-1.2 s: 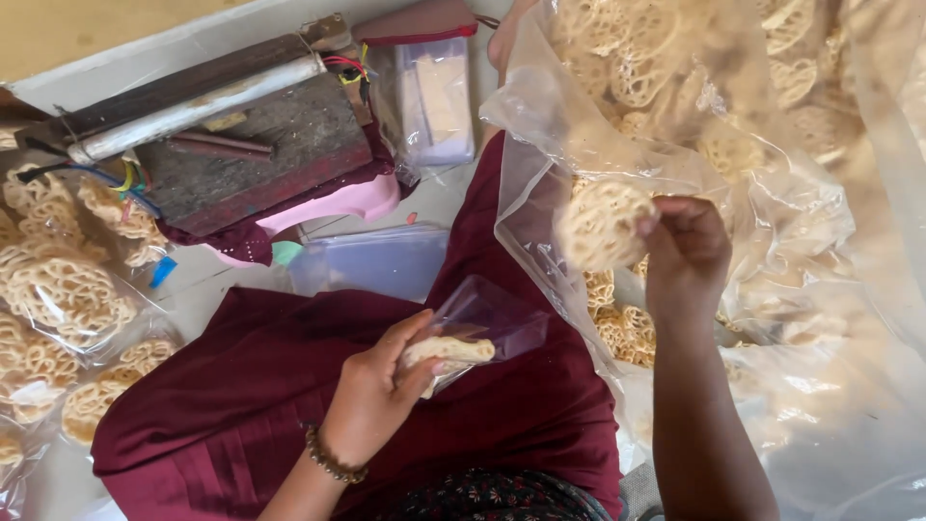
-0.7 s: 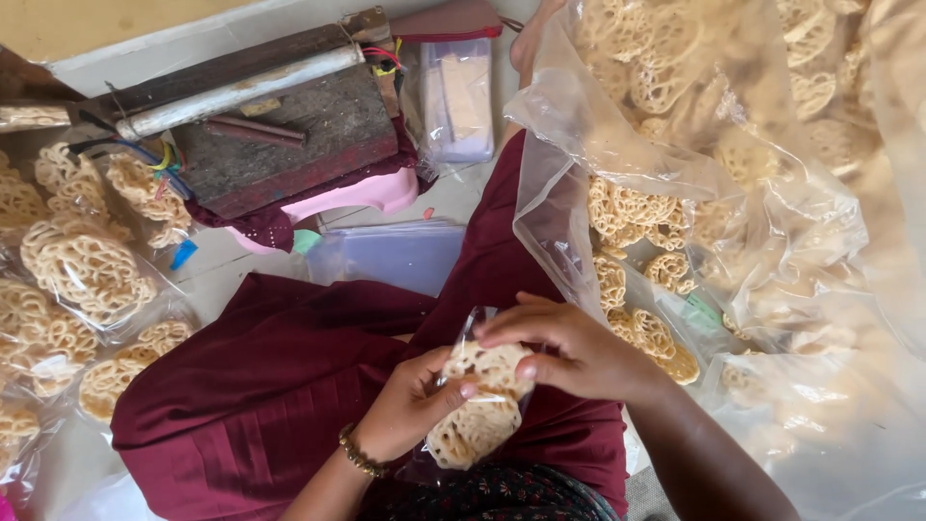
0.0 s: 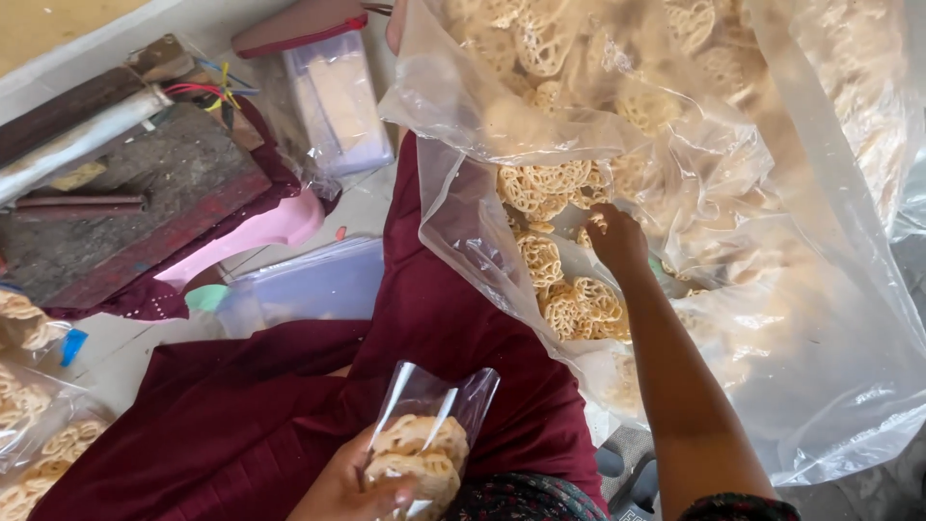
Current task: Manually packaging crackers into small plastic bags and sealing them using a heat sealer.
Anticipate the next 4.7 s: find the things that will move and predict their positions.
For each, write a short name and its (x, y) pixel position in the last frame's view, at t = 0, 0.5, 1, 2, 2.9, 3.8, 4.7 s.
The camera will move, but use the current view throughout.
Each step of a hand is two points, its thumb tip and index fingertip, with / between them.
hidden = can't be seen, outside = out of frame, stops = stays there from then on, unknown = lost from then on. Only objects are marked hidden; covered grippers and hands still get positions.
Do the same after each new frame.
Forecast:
small clear plastic bag with crackers: (422, 446) (361, 399) (362, 396) (391, 372) (385, 444) (325, 494) (308, 443)
round lattice cracker: (421, 441) (366, 393) (368, 388) (390, 363) hidden hidden hidden
round lattice cracker: hidden hidden hidden (560, 311) (397, 408) (331, 447) (305, 425)
left hand: (408, 491)/(421, 418) (349, 440)/(355, 390) (356, 432)/(352, 382) (390, 403)/(385, 344) (399, 462)/(381, 384) (319, 449)/(320, 425) (260, 461)/(241, 440)
right hand: (588, 229)/(591, 213) (574, 288)/(583, 273) (608, 265)/(614, 249) (557, 293)/(572, 263) (420, 384)/(396, 372) (395, 405)/(391, 361) (395, 394)/(380, 390)

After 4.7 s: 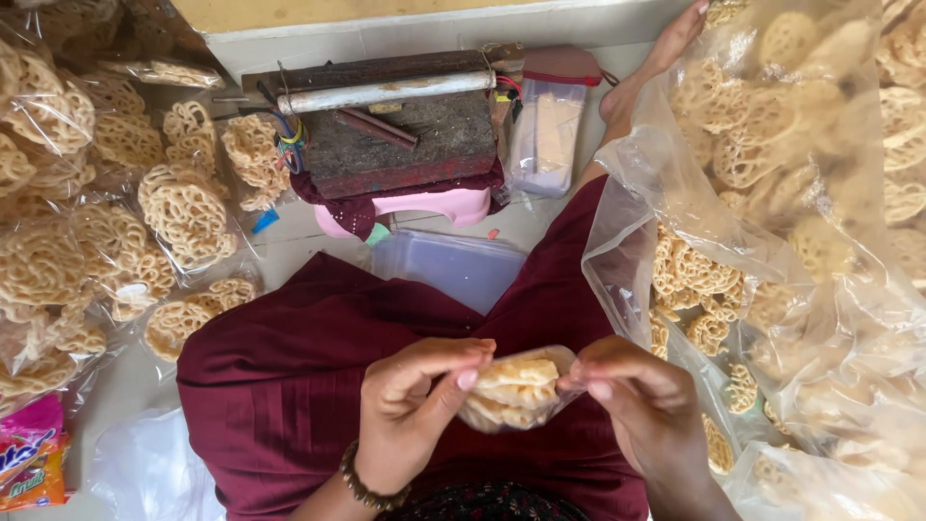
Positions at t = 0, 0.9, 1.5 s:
small clear plastic bag with crackers: (515, 391) (502, 339) (442, 187)
round lattice cracker: (518, 375) (500, 334) (432, 138)
left hand: (481, 384)/(481, 360) (447, 344)/(451, 333) (369, 114)/(376, 121)
right hand: (591, 390)/(583, 379) (563, 368)/(558, 361) (491, 101)/(491, 107)

